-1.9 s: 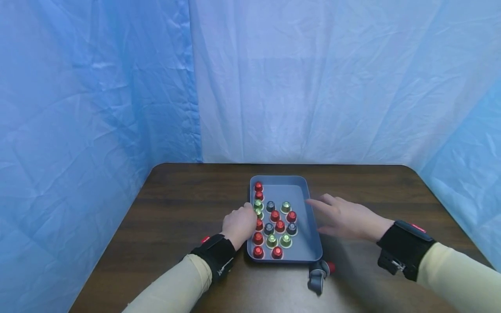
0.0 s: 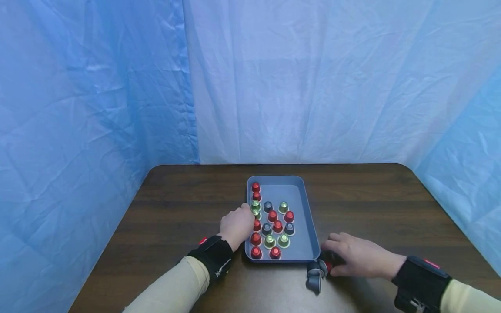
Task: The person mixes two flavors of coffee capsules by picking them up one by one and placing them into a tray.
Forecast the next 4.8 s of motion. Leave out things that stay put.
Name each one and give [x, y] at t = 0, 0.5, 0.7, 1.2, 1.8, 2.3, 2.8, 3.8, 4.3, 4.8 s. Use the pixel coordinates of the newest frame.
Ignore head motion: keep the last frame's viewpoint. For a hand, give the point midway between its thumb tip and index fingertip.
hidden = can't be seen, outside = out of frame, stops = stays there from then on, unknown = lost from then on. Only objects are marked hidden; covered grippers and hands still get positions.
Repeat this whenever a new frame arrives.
red coffee capsule: [328, 268] [328, 265] [328, 265] [331, 260] [332, 258] [335, 251] [333, 238] [299, 246] [294, 250] [293, 252]
right hand: [320, 263] [316, 266] [316, 266] [323, 265] [324, 260] [327, 256] [326, 245] [293, 251] [288, 253] [287, 254]

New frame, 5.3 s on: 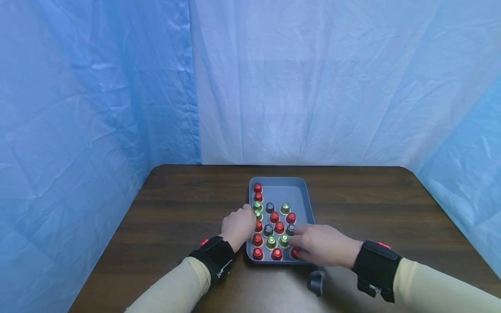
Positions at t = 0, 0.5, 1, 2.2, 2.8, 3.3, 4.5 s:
right hand: [290, 253] [293, 262] [298, 281] [315, 289] [323, 290] [330, 277] [333, 260]

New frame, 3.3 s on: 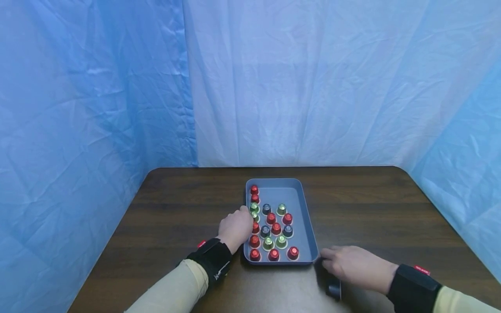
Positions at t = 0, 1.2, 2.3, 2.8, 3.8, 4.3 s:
dark gray coffee capsule: hidden [339, 256] [340, 248] [335, 233] [326, 201] [302, 190]
right hand: [326, 277] [330, 259] [330, 250] [328, 247] [317, 207] [293, 195]

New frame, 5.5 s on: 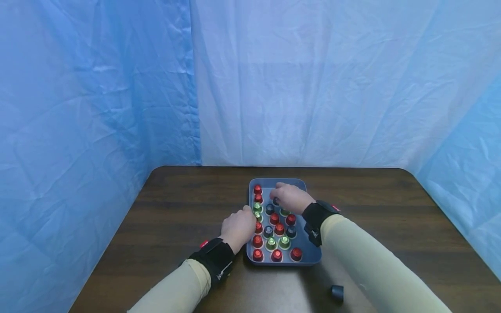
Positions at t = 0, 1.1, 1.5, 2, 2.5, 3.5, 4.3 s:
dark gray coffee capsule: [337, 293] [337, 293] [337, 293] [337, 293] [337, 292] [337, 289] [334, 242]
right hand: [270, 202] [283, 206] [301, 218] [324, 252] [323, 281] [328, 291] [326, 247]

